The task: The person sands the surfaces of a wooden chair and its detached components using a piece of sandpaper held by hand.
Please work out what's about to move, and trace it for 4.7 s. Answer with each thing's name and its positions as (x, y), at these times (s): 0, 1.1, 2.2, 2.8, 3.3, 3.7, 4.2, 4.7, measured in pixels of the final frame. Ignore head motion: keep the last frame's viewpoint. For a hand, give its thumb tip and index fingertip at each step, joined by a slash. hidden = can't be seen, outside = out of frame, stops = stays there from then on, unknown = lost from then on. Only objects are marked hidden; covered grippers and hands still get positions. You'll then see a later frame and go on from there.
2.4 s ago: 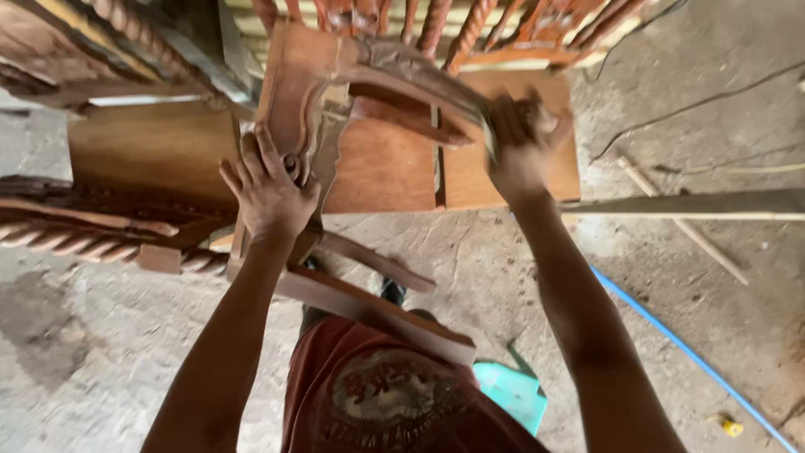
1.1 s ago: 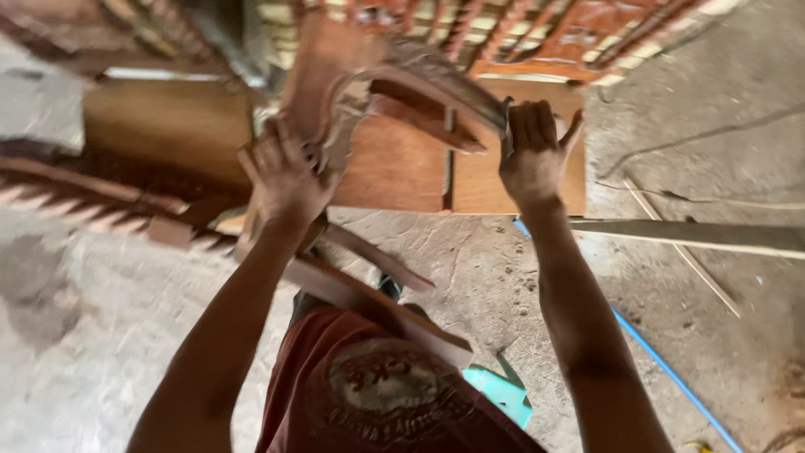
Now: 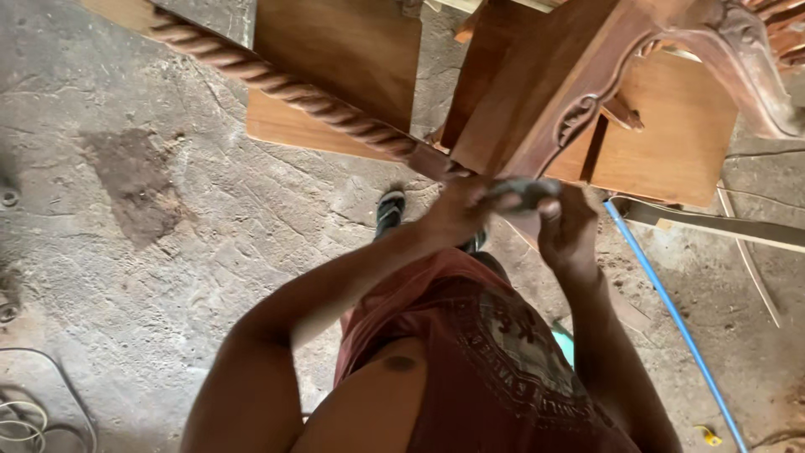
carved wooden chair: (516, 113) (499, 131) (485, 162) (495, 174) (488, 177) (491, 180) (494, 183) (496, 174)
piece of sandpaper: (522, 193) (407, 162) (419, 168) (408, 184) (446, 198) (461, 220) (440, 219) (465, 218)
left hand: (502, 197)/(523, 176) (399, 151)/(410, 133) (414, 185)/(429, 168) (428, 193)/(444, 174) (442, 203)/(462, 201) (431, 225)/(458, 227) (459, 225)/(486, 215) (458, 213)/(478, 205)
right hand: (547, 196)/(538, 195) (524, 147)/(522, 147) (523, 191)/(564, 170) (524, 194)/(567, 172) (520, 198)/(563, 176) (532, 201)/(554, 182) (536, 207)/(552, 185) (517, 192)/(547, 182)

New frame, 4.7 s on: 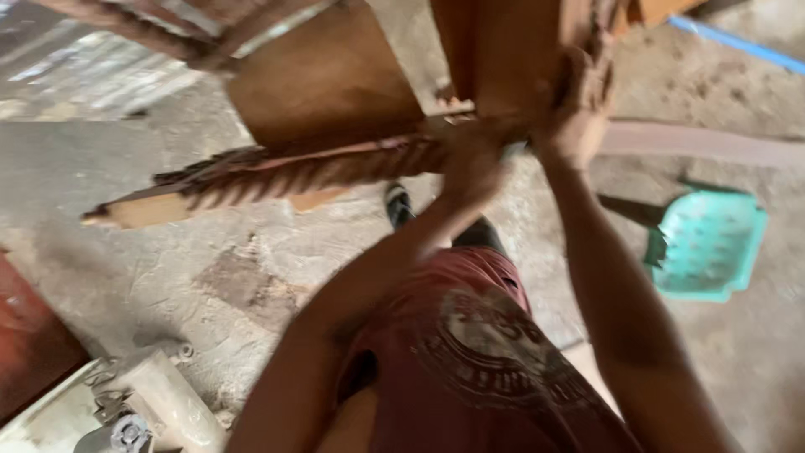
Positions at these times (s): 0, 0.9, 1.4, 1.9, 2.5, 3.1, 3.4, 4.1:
carved wooden chair: (509, 82) (497, 69) (497, 53) (509, 78) (508, 93) (516, 61) stops
piece of sandpaper: (509, 146) (217, 184) (170, 174) (274, 142) (356, 159) (464, 181) (545, 130) outside
left hand: (499, 146)/(513, 125) (245, 183)/(254, 172) (104, 211)/(116, 167) (270, 156)/(270, 165) (383, 183)/(389, 166) (448, 179)/(447, 174) (518, 129)/(507, 119) (474, 87)/(436, 60)
right hand: (543, 83)/(567, 48) (552, 68)/(582, 28) (554, 55)/(560, 47) (571, 83)/(594, 48) (561, 80)/(575, 52) (514, 171)/(518, 122) (585, 127)/(541, 130) outside

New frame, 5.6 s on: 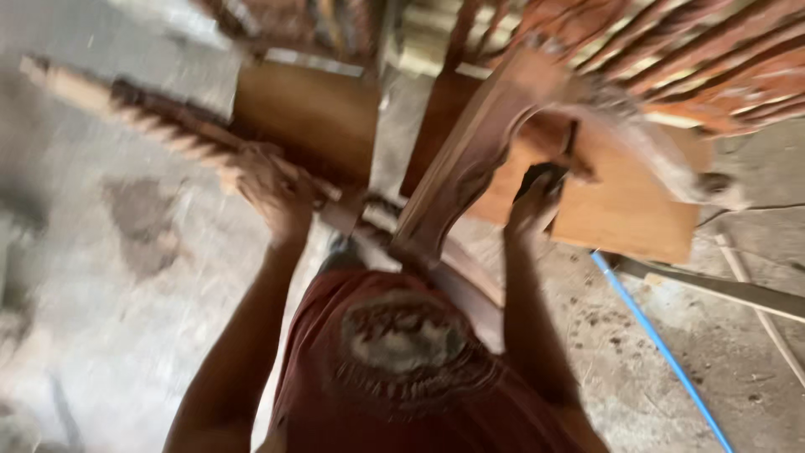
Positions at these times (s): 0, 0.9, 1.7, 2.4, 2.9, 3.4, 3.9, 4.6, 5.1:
carved wooden chair: (434, 182) (423, 193) (440, 226) (416, 225) (385, 205) (421, 147) (426, 153) (411, 130) (423, 126)
piece of sandpaper: (541, 180) (527, 185) (485, 311) hidden hidden hidden hidden hidden hidden
left hand: (292, 169)/(277, 153) (208, 179)/(203, 174) (237, 215)/(240, 211) (448, 110)/(445, 104) (458, 53)/(461, 66) outside outside (426, 112)/(414, 100) (427, 111)/(419, 84)
right hand: (534, 158)/(533, 144) (512, 158)/(516, 149) (466, 290)/(487, 268) (397, 331)/(406, 325) (381, 328)/(387, 324) (437, 276)/(445, 274) (442, 260)/(453, 256) (454, 213)/(462, 206) (462, 212)/(464, 203)

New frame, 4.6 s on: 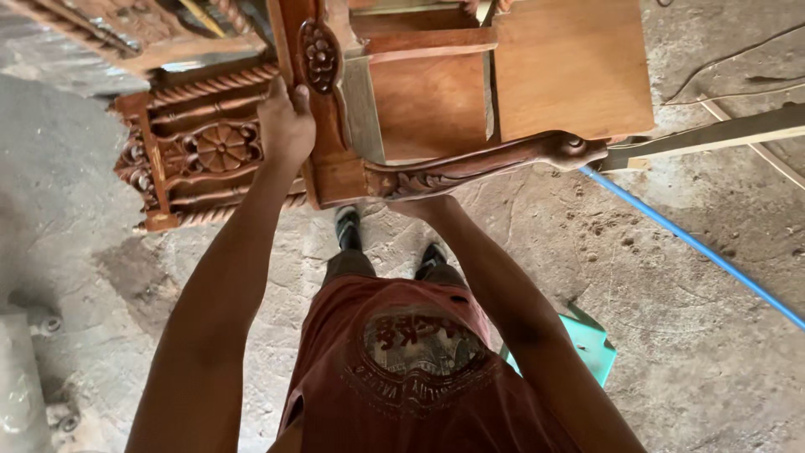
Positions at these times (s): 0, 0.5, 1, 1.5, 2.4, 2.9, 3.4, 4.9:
carved wooden chair: (314, 113) (318, 104) (284, 95) (292, 114) (320, 125) (288, 123) (303, 118) (291, 111)
piece of sandpaper: hidden hidden (440, 195) (385, 98) (360, 52) (364, 59) (377, 183) (374, 175)
left hand: (301, 87)/(287, 80) (298, 85)/(279, 62) (275, 84)/(256, 66) (242, 196)/(234, 201) (248, 210)/(259, 214) (273, 176)/(260, 162) (301, 74)/(261, 59) (333, 80)/(272, 53)
right hand: (393, 181)/(398, 171) (393, 176)/(392, 167) (450, 194)/(427, 192) (375, 92)/(378, 101) (346, 48)/(346, 68) (365, 46)/(364, 48) (383, 192)/(364, 171) (374, 192)/(347, 182)

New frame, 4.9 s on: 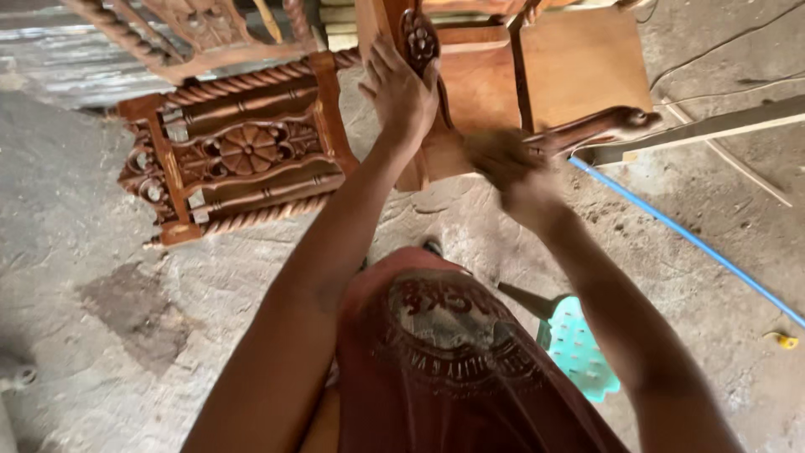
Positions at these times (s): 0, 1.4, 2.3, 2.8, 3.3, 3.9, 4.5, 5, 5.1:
carved wooden chair: (396, 101) (424, 102) (444, 81) (442, 121) (442, 121) (442, 121) (442, 121) (414, 104) (415, 98)
piece of sandpaper: (493, 154) (544, 163) (549, 159) (595, 179) (499, 199) (494, 212) (546, 193) (593, 142) (547, 165)
left hand: (436, 70)/(377, 48) (460, 108)/(441, 104) (466, 102)/(452, 95) (472, 154)/(470, 139) (488, 190)/(484, 202) (478, 206)/(477, 209) (506, 182)/(494, 162) (462, 191)/(456, 150) (463, 189)/(456, 150)
right hand: (493, 170)/(463, 163) (580, 151)/(566, 137) (549, 172)/(546, 147) (578, 179)/(579, 184) (537, 232)/(544, 209) (528, 205)/(527, 204) (529, 185)/(537, 175) (567, 150)/(563, 159) (561, 155)/(557, 169)

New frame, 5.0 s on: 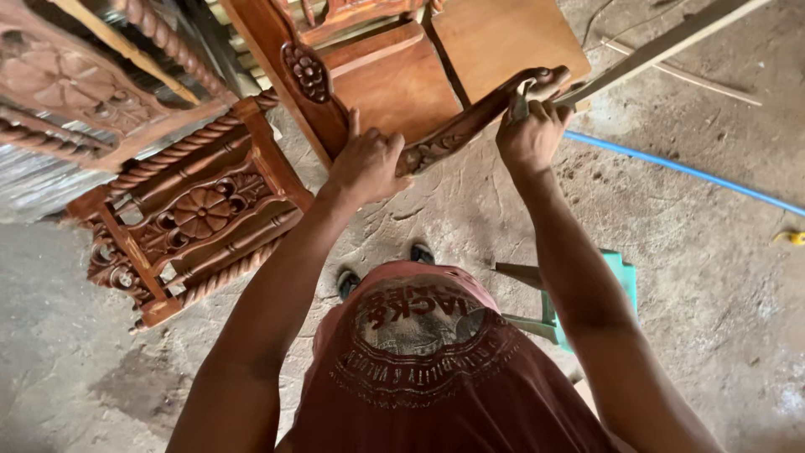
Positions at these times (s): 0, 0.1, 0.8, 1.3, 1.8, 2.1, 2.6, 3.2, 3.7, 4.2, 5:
carved wooden chair: (314, 120) (313, 113) (308, 118) (306, 131) (322, 123) (323, 124) (325, 124) (320, 127) (320, 122) (327, 133) (328, 127)
piece of sandpaper: (521, 103) (485, 138) (485, 138) (419, 157) (423, 175) (413, 182) (411, 179) (428, 169) (463, 152) (397, 177) (468, 173)
left hand: (407, 187)/(389, 149) (408, 185)/(389, 149) (357, 115)/(345, 107) (360, 96)/(311, 42) (358, 90)/(300, 33) (358, 90)/(299, 30) (358, 90)/(298, 31) (351, 92)/(295, 32) (344, 87)/(292, 28) (353, 91)/(295, 32) (355, 93)/(296, 33)
right hand: (498, 118)/(498, 128) (495, 124)/(496, 138) (527, 89)/(527, 90) (420, 168)/(413, 163) (422, 175)/(400, 162) (409, 175)/(390, 158) (414, 177)/(394, 152) (425, 177)/(402, 166) (434, 165)/(408, 152) (406, 181)/(372, 168) (455, 153)/(455, 129)

